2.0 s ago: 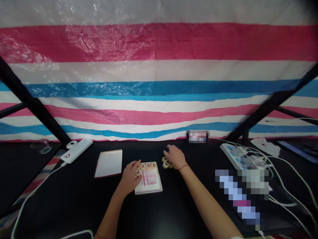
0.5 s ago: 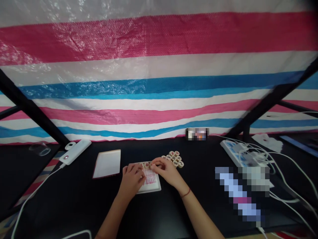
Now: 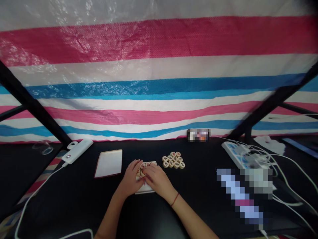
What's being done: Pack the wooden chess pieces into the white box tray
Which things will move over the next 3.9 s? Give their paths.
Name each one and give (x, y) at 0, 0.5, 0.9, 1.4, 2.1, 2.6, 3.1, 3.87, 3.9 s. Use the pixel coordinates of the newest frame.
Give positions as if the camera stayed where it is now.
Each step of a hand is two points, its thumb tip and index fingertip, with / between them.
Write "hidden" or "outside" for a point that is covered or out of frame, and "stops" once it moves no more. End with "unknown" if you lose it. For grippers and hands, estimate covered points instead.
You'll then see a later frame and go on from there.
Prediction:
stacked wooden chess pieces: (173, 155) (173, 155) (172, 153) (172, 151) (153, 165) (164, 165) (152, 172) hidden hidden
left hand: (141, 177)/(143, 162) (141, 177)/(143, 162) (142, 175)/(143, 160) (143, 175)/(143, 160) (152, 171)/(154, 166) (152, 175)/(151, 176) (147, 176)/(148, 162) stops
right hand: (146, 176)/(142, 176) (145, 175)/(145, 174) (171, 152)/(169, 149) (171, 155)/(169, 152) (151, 169)/(150, 163) (161, 164)/(161, 162) (154, 176)/(149, 173) (174, 150)/(174, 148) (175, 149)/(176, 147)

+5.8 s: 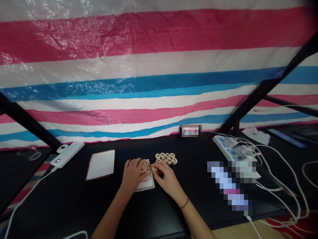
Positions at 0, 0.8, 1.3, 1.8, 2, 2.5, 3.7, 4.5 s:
stacked wooden chess pieces: (154, 169) (147, 168) hidden hidden hidden (147, 165) stops
stacked wooden chess pieces: (158, 157) (158, 157) (156, 155) (150, 154) (140, 163) (131, 177) stops
left hand: (147, 171)/(146, 161) (142, 172)/(142, 160) (141, 170)/(141, 158) (139, 165)/(140, 155) (141, 167)/(143, 159) (132, 180)/(132, 179) (126, 175)/(130, 172) (130, 177)/(131, 173)
right hand: (154, 171)/(150, 168) (148, 171)/(148, 171) (155, 155)/(156, 153) (149, 153)/(149, 150) (140, 161)/(140, 158) (150, 161)/(150, 161) (136, 179)/(133, 178) (161, 153)/(162, 153)

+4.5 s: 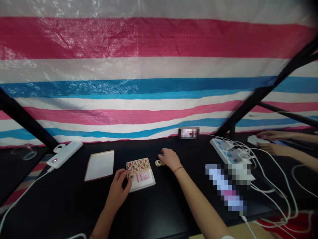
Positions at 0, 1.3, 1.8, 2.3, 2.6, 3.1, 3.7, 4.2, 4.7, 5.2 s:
stacked wooden chess pieces: (161, 153) (155, 167) (151, 172) (139, 177) (138, 176) (138, 175) (138, 175) hidden hidden hidden
stacked wooden chess pieces: hidden hidden (167, 157) (167, 157) (167, 157) (166, 156) (166, 154) (147, 161) (155, 167) (151, 173)
left hand: (130, 178)/(131, 173) (131, 176)/(129, 175) (139, 180)/(141, 179) (133, 180)/(136, 163) (134, 180)/(136, 161) (137, 179)/(137, 161) (137, 177)/(137, 161) (144, 169)/(146, 159) (144, 175)/(145, 174) (143, 177)/(143, 165)
right hand: (160, 155)/(161, 154) (155, 164)/(156, 163) (150, 171)/(151, 171) (142, 180)/(137, 179) (141, 180)/(140, 175) (159, 159)/(158, 158) (167, 157)/(165, 154) (145, 163)/(144, 158) (155, 165)/(154, 163) (150, 176)/(146, 171)

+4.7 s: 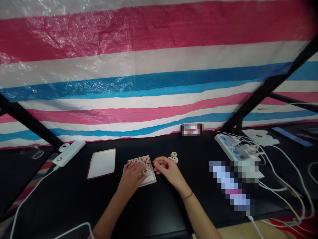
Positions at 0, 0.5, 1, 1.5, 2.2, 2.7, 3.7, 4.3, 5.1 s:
stacked wooden chess pieces: (155, 165) (151, 171) (145, 171) hidden hidden hidden hidden hidden hidden
stacked wooden chess pieces: (174, 155) (174, 155) (174, 155) (172, 152) (150, 159) (159, 161) (149, 171) stops
stacked wooden chess pieces: (159, 161) (159, 161) (159, 161) (159, 161) (159, 161) (159, 161) (159, 161) (158, 160) (140, 180)
left hand: (144, 173)/(145, 171) (144, 174)/(144, 163) (140, 177)/(140, 160) (140, 173)/(138, 158) (149, 166)/(151, 156) (151, 175)/(150, 172) (142, 175)/(142, 164) (145, 174)/(145, 159) (130, 191)/(129, 184)
right hand: (154, 163)/(154, 161) (150, 174)/(146, 169) (145, 176)/(145, 174) (171, 151)/(173, 149) (147, 162)/(148, 155) (159, 159)/(161, 155) (152, 174)/(148, 173) (161, 165)/(155, 159) (137, 183)/(137, 181)

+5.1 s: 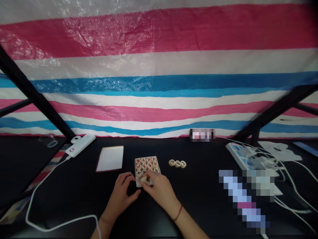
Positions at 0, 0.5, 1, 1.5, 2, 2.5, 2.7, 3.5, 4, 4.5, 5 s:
stacked wooden chess pieces: (147, 179) (139, 181) (139, 181) hidden hidden hidden (140, 177) stops
stacked wooden chess pieces: (172, 163) (172, 163) (172, 163) (171, 163) (154, 177) (150, 178) (146, 180) (147, 176) stops
stacked wooden chess pieces: (177, 163) (177, 163) (177, 163) (177, 163) (177, 163) (177, 163) (177, 163) (177, 164) (154, 178) (154, 178) (152, 179)
left hand: (136, 188)/(136, 181) (138, 190)/(141, 180) (137, 190)/(140, 177) (143, 186)/(144, 178) (144, 185)/(145, 177) (144, 186)/(146, 176) (143, 186)/(144, 173) (143, 185)/(148, 174) (149, 186)/(151, 172) (148, 186)/(150, 175) (147, 184)/(150, 172)
right hand: (144, 182)/(144, 180) (142, 183)/(146, 181) (142, 184)/(139, 181) (173, 165)/(169, 160) (151, 179)/(150, 175) (148, 181)/(150, 179) (145, 183)/(147, 181) (180, 166)/(174, 161) (154, 181)/(152, 176) (152, 182)/(153, 176) (154, 180)/(150, 179)

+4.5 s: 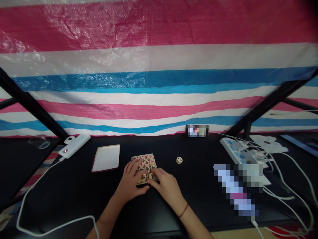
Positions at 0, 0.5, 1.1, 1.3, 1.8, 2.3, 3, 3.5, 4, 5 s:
printed cardboard box lid: (106, 158) (106, 158) (106, 158) (106, 158) (106, 158) (106, 158) (106, 158) (136, 157) (143, 159) (144, 160)
stacked wooden chess pieces: (151, 176) (149, 177) hidden hidden hidden hidden (149, 169) hidden hidden hidden
stacked wooden chess pieces: (179, 160) (179, 160) (177, 162) (163, 171) (159, 174) (155, 176) (155, 169) hidden hidden hidden
left hand: (145, 184)/(147, 172) (145, 182)/(146, 169) (147, 182)/(150, 172) (150, 184)/(154, 175) (151, 184)/(153, 173) (148, 182)/(149, 171) (118, 163)/(115, 158) (124, 160)/(124, 154) (132, 163)/(133, 160) (127, 156)/(129, 155)
right hand: (149, 179)/(150, 174) (151, 178)/(147, 176) (176, 163)/(173, 158) (162, 172)/(159, 167) (159, 177)/(154, 172) (157, 180)/(154, 180) (159, 170)/(157, 166) (149, 163)/(148, 155) (155, 166)/(152, 161) (159, 160)/(157, 157)

